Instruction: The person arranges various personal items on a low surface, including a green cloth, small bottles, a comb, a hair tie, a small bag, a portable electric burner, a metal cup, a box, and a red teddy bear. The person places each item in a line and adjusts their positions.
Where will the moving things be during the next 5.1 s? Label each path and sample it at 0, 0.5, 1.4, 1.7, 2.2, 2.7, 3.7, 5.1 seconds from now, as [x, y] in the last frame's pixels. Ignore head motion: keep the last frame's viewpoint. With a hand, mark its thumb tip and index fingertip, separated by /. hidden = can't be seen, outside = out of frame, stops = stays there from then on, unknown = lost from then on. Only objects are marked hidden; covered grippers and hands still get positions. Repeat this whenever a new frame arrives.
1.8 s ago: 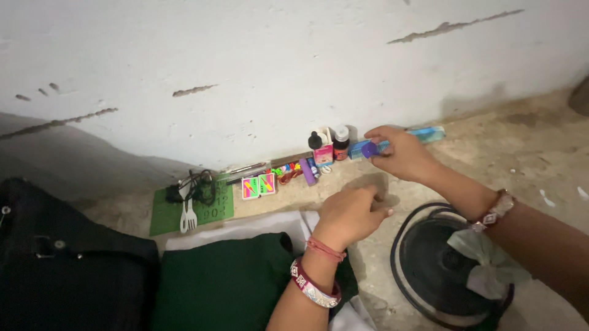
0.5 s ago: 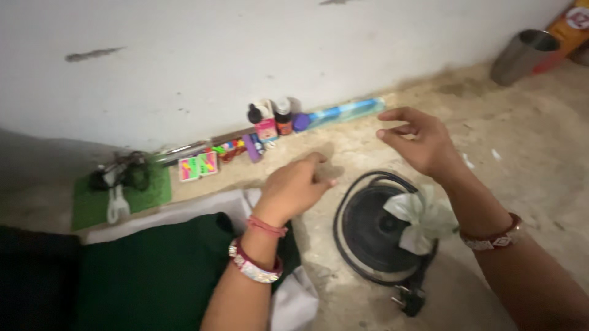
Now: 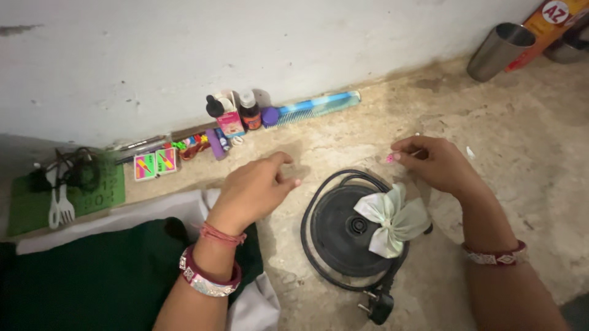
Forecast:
tiny pink hair clip: [390, 158] [399, 159] [248, 149] [177, 144] hidden hidden hidden hidden
pale green fabric bow: [390, 222] [390, 222] [390, 222] [390, 222] [390, 222] [390, 222] [345, 179] [335, 139]
left hand: [298, 184]/[289, 165] [290, 181]/[281, 175] [296, 185]/[290, 156] [297, 187]/[290, 155] [299, 188]/[286, 176] [297, 186]/[281, 177] [339, 193]/[331, 169] [284, 137]/[292, 141]
right hand: [397, 159]/[396, 150] [404, 163]/[408, 156] [192, 144]/[189, 141] [186, 141]/[167, 133] [274, 169]/[262, 153] [362, 193]/[356, 179] [355, 181]/[354, 178] [364, 144]/[362, 138]

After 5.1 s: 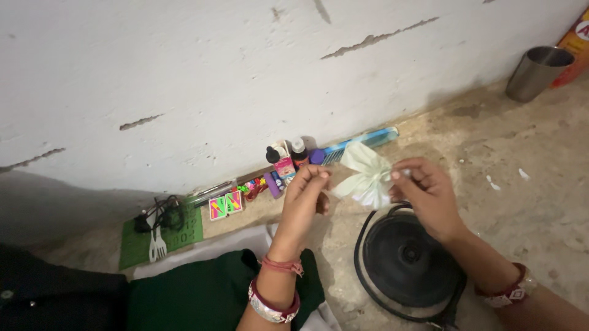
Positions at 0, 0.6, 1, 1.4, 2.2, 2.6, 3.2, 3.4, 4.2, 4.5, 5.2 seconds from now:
pale green fabric bow: [368, 175] [346, 179] [361, 190] [359, 192] [343, 143] [332, 158] [342, 148] stops
round black kettle base with cord: [410, 256] [410, 256] [410, 256] [410, 256] [410, 256] [410, 256] [410, 256] [409, 256] [405, 238] [393, 225] [374, 201]
left hand: [323, 176]/[329, 178] [344, 193]/[355, 195] [360, 204]/[365, 202] [322, 174]/[336, 175] [278, 163]/[291, 162] [278, 163]/[293, 164] [315, 168]/[323, 171] [331, 176]/[334, 176] [378, 223]/[377, 214] [370, 207]/[369, 203] [346, 187]/[347, 181]
right hand: [396, 177]/[395, 171] [380, 216]/[394, 180] [379, 200]/[372, 191] [378, 199]/[374, 196] [342, 152]/[340, 141] [340, 167]/[341, 145] [417, 202]/[414, 193] [417, 213]/[415, 205] [436, 179]/[428, 180] [444, 173]/[433, 173] [456, 168]/[449, 166]

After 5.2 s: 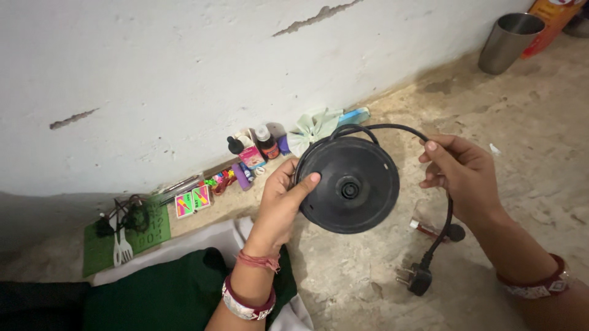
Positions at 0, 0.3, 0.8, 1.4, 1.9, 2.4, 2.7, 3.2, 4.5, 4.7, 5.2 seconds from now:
round black kettle base with cord: [349, 187] [341, 176] [345, 177] [349, 184] [356, 184] [350, 185] [352, 184] [335, 168] [329, 184] [331, 187] [333, 192]
left hand: [317, 175]/[318, 168] [307, 168]/[307, 156] [308, 168]/[309, 154] [314, 173]/[315, 163] [324, 181]/[321, 164] [327, 183]/[320, 157] [330, 181]/[324, 156] [311, 169]/[300, 146] [308, 179]/[294, 169] [310, 184]/[288, 177] [315, 197]/[293, 175]
right hand: [432, 147]/[426, 145] [415, 165]/[401, 158] [403, 180]/[381, 165] [405, 183]/[384, 165] [413, 177]/[398, 172] [399, 189]/[402, 187] [396, 183]/[394, 182] [401, 193]/[397, 164] [389, 220]/[384, 208] [385, 223]/[380, 210] [378, 227]/[374, 212]

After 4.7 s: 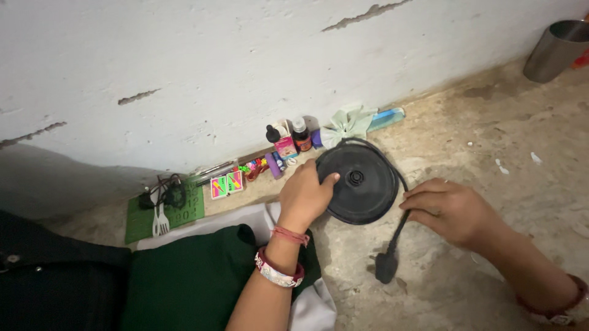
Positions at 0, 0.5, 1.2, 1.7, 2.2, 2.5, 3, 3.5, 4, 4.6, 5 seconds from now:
small clear plastic cup: hidden hidden hidden hidden hidden hidden [464, 214] [457, 188] [444, 177] [379, 194] [375, 186]
left hand: [337, 175]/[317, 167] [341, 187]/[322, 165] [369, 216]/[364, 180] [360, 222]/[370, 190] [360, 215]/[364, 180] [371, 211]/[372, 177] [371, 205]/[368, 177] [371, 206]/[369, 177] [382, 208]/[382, 169] [385, 205]/[384, 182] [378, 198]/[375, 175]
right hand: [408, 219]/[404, 205] [401, 222]/[398, 208] [390, 227]/[391, 214] [389, 215]/[389, 201] [411, 205]/[406, 191] [463, 212]/[458, 195] [453, 221]/[447, 197] [450, 199]/[448, 174] [446, 187]/[442, 168] [452, 209]/[457, 191] [465, 222]/[469, 207]

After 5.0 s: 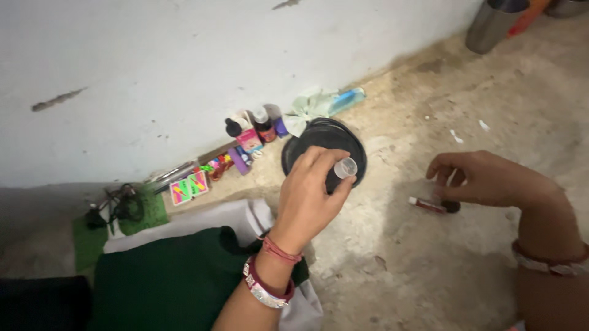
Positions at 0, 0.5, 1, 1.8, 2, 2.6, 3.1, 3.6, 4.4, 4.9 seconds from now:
small clear plastic cup: [346, 168] [302, 145] [289, 147] [271, 148] [271, 148] [271, 148] [271, 148] [271, 148] hidden hidden
small clear plastic cup: hidden hidden hidden hidden hidden hidden [360, 190] [349, 185] [298, 162] [271, 150]
small clear plastic cup: hidden hidden hidden hidden hidden hidden hidden [448, 221] [344, 168] [324, 173]
left hand: [351, 179]/[345, 157] [303, 158]/[298, 134] [269, 152]/[271, 146] [318, 172]/[316, 166] [322, 174]/[319, 168] [341, 185]/[342, 178] [358, 199]/[359, 184] [350, 196]/[351, 179] [274, 170]/[265, 152] [277, 158]/[245, 120]
right hand: [432, 191]/[434, 177] [377, 211]/[368, 192] [362, 223]/[353, 205] [409, 186]/[406, 178] [436, 227]/[426, 200] [373, 199]/[366, 184] [366, 205]/[361, 179] [442, 238]/[434, 213] [346, 179]/[331, 164] [283, 156]/[278, 139]

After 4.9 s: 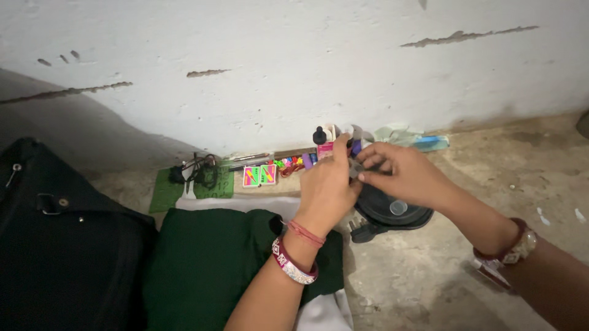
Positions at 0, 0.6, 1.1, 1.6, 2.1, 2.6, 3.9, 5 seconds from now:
small clear plastic cup: [399, 208] [399, 208] [399, 208] [404, 208] [363, 158] [346, 165] [359, 178] [359, 178]
small dark red tube with white cap: [491, 275] [491, 275] [491, 275] [491, 275] [491, 275] [491, 275] [503, 295] [387, 196]
left hand: [359, 178]/[345, 135] [334, 156]/[319, 117] [334, 152]/[329, 123] [384, 217]/[377, 212] [385, 223]/[373, 217] [386, 225]/[370, 222] [397, 214]/[382, 215] [389, 202]/[389, 191]
right hand: [364, 178]/[362, 162] [356, 168]/[352, 151] [377, 175]/[375, 156] [403, 221]/[402, 203] [364, 162]/[365, 152] [351, 169]/[348, 162] [489, 294]/[493, 277] [400, 193]/[400, 188]

